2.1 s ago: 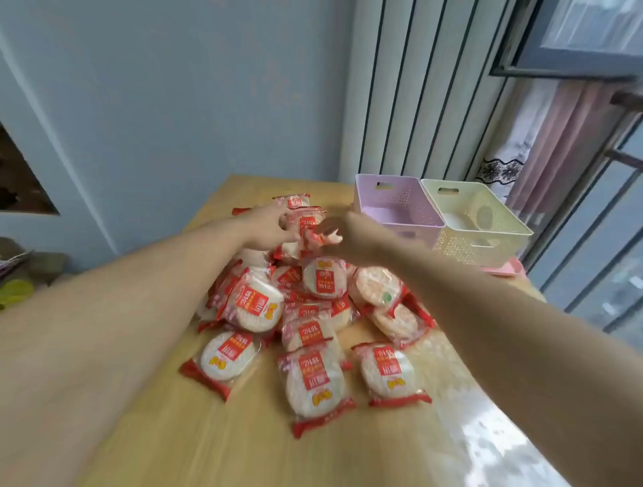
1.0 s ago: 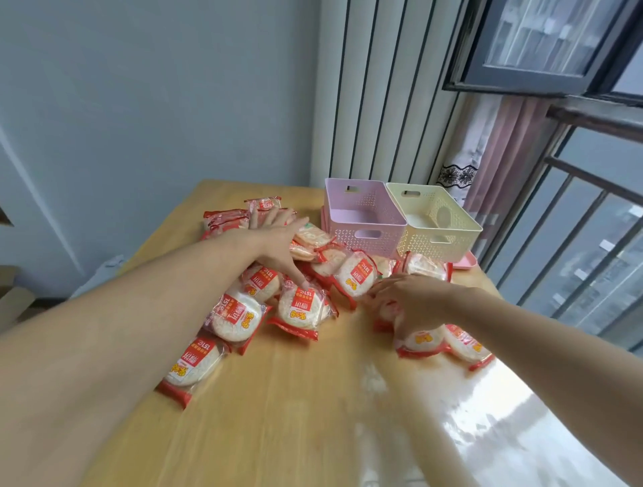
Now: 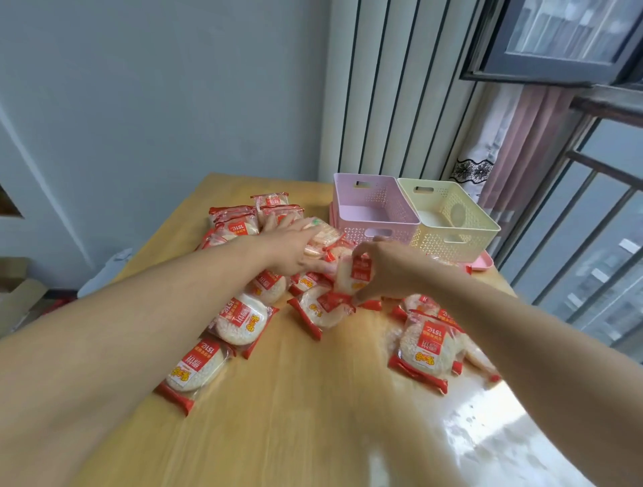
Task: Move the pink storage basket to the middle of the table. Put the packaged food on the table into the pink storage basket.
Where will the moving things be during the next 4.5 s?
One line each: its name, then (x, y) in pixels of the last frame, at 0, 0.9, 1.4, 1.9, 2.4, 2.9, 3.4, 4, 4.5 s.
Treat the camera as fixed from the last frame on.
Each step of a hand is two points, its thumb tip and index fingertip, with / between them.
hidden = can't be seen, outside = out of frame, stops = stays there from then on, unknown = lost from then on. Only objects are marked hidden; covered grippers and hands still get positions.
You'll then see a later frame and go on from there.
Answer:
pink perforated storage basket: (373, 212) (372, 198) (358, 179) (362, 336) (318, 390) (327, 330) stops
red-edged rice cracker packet: (427, 351) (427, 351) (427, 351) (427, 351) (427, 351) (427, 351) (427, 351) (476, 347) (486, 342)
red-edged rice cracker packet: (477, 356) (477, 356) (477, 356) (477, 356) (477, 356) (477, 356) (477, 356) (502, 361) (533, 362)
red-edged rice cracker packet: (357, 275) (377, 279) (377, 279) hidden hidden hidden hidden hidden hidden
red-edged rice cracker packet: (323, 307) (335, 292) (337, 307) hidden hidden hidden hidden hidden hidden
left hand: (336, 268)/(322, 221) (328, 316)/(339, 234) (257, 121)/(268, 160) (267, 278)/(283, 274) (230, 327)/(237, 301) (244, 288)/(237, 261) (407, 267)/(390, 250) (434, 352)/(418, 282) (446, 363)/(434, 311)
right hand: (352, 305)/(354, 257) (379, 210)/(368, 218) (404, 226)/(397, 229) (454, 256)/(433, 257) (365, 314)/(357, 314) (356, 261)/(347, 265) (451, 270)/(458, 263) (450, 336)/(473, 327) (488, 349)/(481, 312)

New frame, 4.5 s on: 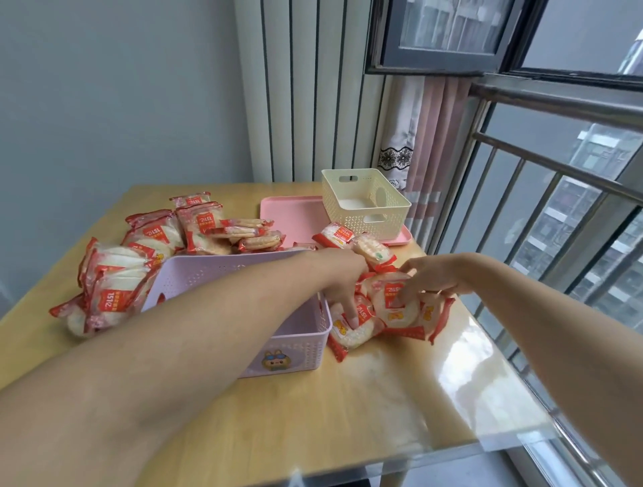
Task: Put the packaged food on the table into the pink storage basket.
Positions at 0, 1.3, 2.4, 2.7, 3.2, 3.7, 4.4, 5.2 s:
pink perforated storage basket: (241, 313) (241, 313) (241, 313) (241, 313) (241, 313) (241, 313) (241, 313) (286, 321)
red-edged rice cracker packet: hidden hidden hidden hidden hidden (273, 210) (260, 341) (260, 341)
red-edged rice cracker packet: (395, 303) (260, 324) (260, 324) (260, 324) (260, 324) (260, 324) hidden hidden
red-edged rice cracker packet: (373, 250) (373, 250) (360, 258) (350, 270) (350, 260) (353, 194) (279, 316) hidden
red-edged rice cracker packet: (337, 237) (337, 237) (333, 238) (334, 238) (338, 222) (324, 140) hidden hidden
left hand: (361, 327)/(352, 284) (248, 233)/(247, 218) (326, 271)/(318, 256) (313, 272)/(317, 264) (321, 263)/(331, 238) (319, 194)/(315, 176) (221, 258)/(220, 249) (250, 259)/(227, 239)
right hand: (397, 309)/(396, 279) (329, 218)/(337, 213) (355, 263)/(360, 243) (342, 254)/(356, 242) (337, 243)/(344, 228) (333, 171)/(330, 143) (307, 274)/(321, 255) (247, 240)/(235, 241)

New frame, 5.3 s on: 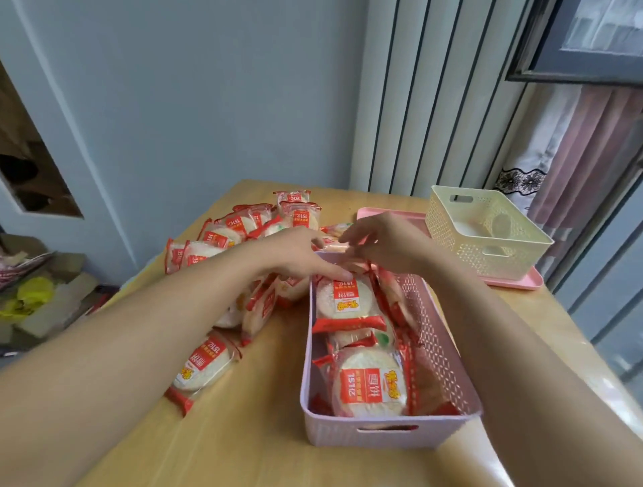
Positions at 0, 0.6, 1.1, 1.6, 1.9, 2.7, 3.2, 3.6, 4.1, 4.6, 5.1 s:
red-edged rice cracker packet: hidden (344, 301) (344, 288) (359, 230) (349, 229) (344, 274) (336, 281) stops
red-edged rice cracker packet: hidden (381, 291) (381, 291) (381, 291) (381, 291) (381, 291) (378, 293) (382, 269) (392, 248) (376, 260) (384, 270)
left hand: (354, 272)/(327, 246) (331, 264)/(341, 247) (352, 236)/(353, 238) (336, 190)/(344, 220) (346, 220)/(343, 203) (349, 276)/(364, 238) (345, 265)/(348, 257) (343, 269)/(353, 266) (369, 269)/(366, 246) (370, 246)/(368, 242) (323, 263)/(351, 238)
right hand: (348, 250)/(340, 243) (349, 300)/(368, 309) (355, 295)/(341, 268) (361, 245)/(381, 228) (364, 252)/(365, 232) (373, 271)/(367, 246) (385, 318)/(365, 281) (394, 250)/(376, 237) (402, 231)/(394, 225) (379, 258)/(385, 231) (402, 257)/(397, 250)

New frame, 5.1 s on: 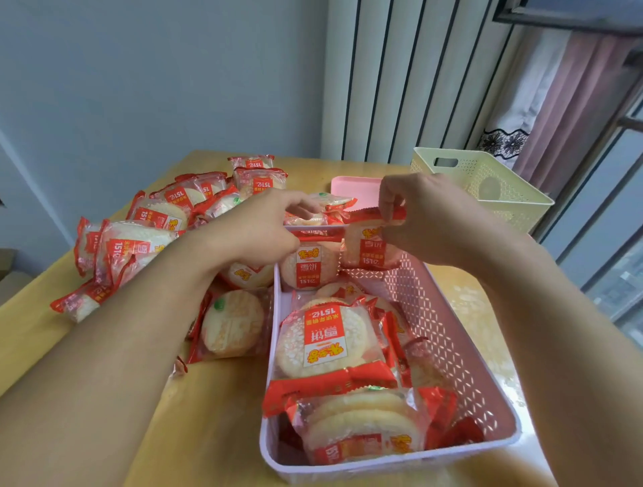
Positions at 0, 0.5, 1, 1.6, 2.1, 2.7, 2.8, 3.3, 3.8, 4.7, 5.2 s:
red-edged rice cracker packet: (371, 244) (365, 264) (367, 269) (367, 269) (367, 269) (367, 269) (367, 269) (367, 269) (367, 269) hidden hidden
red-edged rice cracker packet: (325, 346) (325, 346) (326, 347) (338, 180) (317, 263) (313, 265) (313, 265) hidden hidden hidden hidden
red-edged rice cracker packet: hidden hidden hidden (362, 302) (366, 298) (367, 242) (369, 230) (321, 273) (318, 266) (325, 269) (326, 269)
red-edged rice cracker packet: hidden hidden hidden hidden hidden hidden hidden hidden hidden (387, 311) (373, 289)
left hand: (291, 241)/(326, 207) (291, 240)/(323, 221) (295, 242)/(325, 217) (341, 178)/(320, 173) (315, 259)/(340, 231) (317, 274)/(330, 206) (313, 270)/(328, 198) (328, 272)/(312, 255) (345, 288)/(334, 218) (317, 287)/(338, 212) (300, 269)/(341, 211)
right hand: (391, 228)/(385, 218) (375, 251)/(363, 240) (326, 350)/(322, 309) (363, 187)/(385, 180) (382, 322)/(349, 297) (374, 248)/(369, 230) (390, 237)/(368, 230) (341, 252)/(352, 224) (342, 259)/(334, 257) (359, 308)/(359, 302) (393, 247)/(390, 254)

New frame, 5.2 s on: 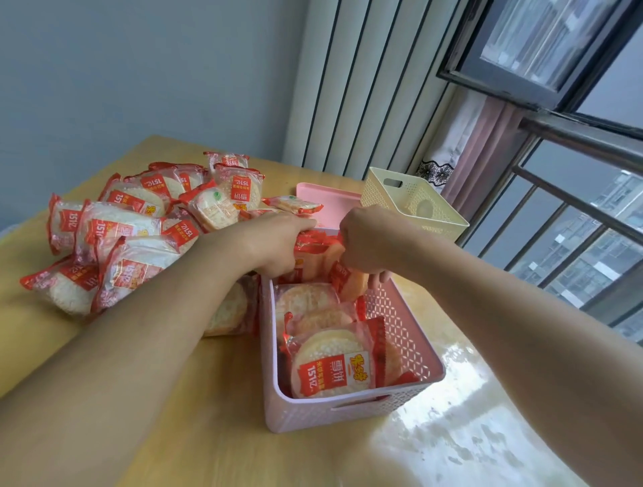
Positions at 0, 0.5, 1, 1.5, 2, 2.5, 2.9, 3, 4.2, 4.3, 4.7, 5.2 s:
red-edged rice cracker packet: (306, 261) (302, 261) (301, 264) (299, 267) (299, 267) (295, 272) (295, 273) (295, 273) (300, 281) (300, 281) hidden hidden
red-edged rice cracker packet: (348, 278) (342, 266) (351, 256) (351, 256) (351, 256) hidden hidden hidden hidden hidden hidden hidden
red-edged rice cracker packet: (304, 301) (304, 301) (303, 301) (354, 190) (356, 203) (352, 262) (342, 275) (342, 275) (356, 272) stops
red-edged rice cracker packet: (321, 322) (321, 322) (321, 322) (321, 322) (321, 322) (321, 322) (321, 322) (321, 322) (326, 241) (312, 253) (310, 271) (305, 280)
left hand: (280, 261)/(317, 215) (280, 264)/(319, 217) (290, 275)/(321, 219) (330, 162)/(328, 185) (335, 201)/(332, 186) (290, 264)/(319, 211) (288, 265)/(317, 216) (289, 264)/(318, 216) (319, 236)/(323, 231) (314, 257)/(316, 231) (306, 271)/(339, 228) (286, 283)/(323, 224)
right hand: (361, 247)/(357, 253) (352, 251)/(338, 233) (323, 290)/(327, 289) (366, 214)/(381, 204) (362, 219)/(377, 204) (358, 261)/(358, 239) (353, 270)/(342, 254) (354, 267)/(345, 248) (354, 233)/(330, 229) (345, 246)/(322, 243) (352, 309)/(352, 316) (325, 309)/(333, 312)

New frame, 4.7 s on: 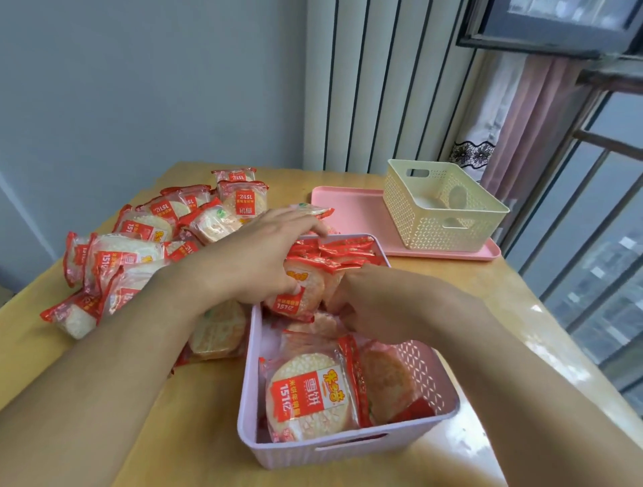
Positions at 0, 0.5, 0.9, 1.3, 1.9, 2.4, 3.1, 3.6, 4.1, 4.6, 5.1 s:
red-edged rice cracker packet: (299, 287) (299, 296) (287, 307) stops
red-edged rice cracker packet: (316, 326) (303, 336) (336, 262) (330, 217) (327, 225) (290, 267) (303, 289) (302, 286) (291, 260) (301, 273) (297, 286)
red-edged rice cracker packet: hidden hidden (307, 337) (307, 337) (307, 337) (307, 337) (303, 341) (312, 323) (351, 279) (346, 305) (349, 304)
left hand: (302, 286)/(336, 235) (285, 299)/(322, 231) (310, 181)/(298, 219) (323, 181)/(328, 213) (324, 239)/(316, 187) (317, 260)/(315, 234) (312, 292)/(327, 257) (315, 301)/(326, 263) (320, 247)/(320, 232) (329, 267)/(324, 245) (332, 271)/(319, 256)
right hand: (356, 325)/(356, 333) (319, 328)/(330, 331) (352, 246)/(374, 237) (363, 223)/(372, 224) (346, 237)/(352, 201) (352, 313)/(341, 319) (322, 343)/(345, 344) (355, 298)/(330, 297) (377, 250)/(378, 258) (370, 259)/(348, 257) (356, 291)/(369, 277)

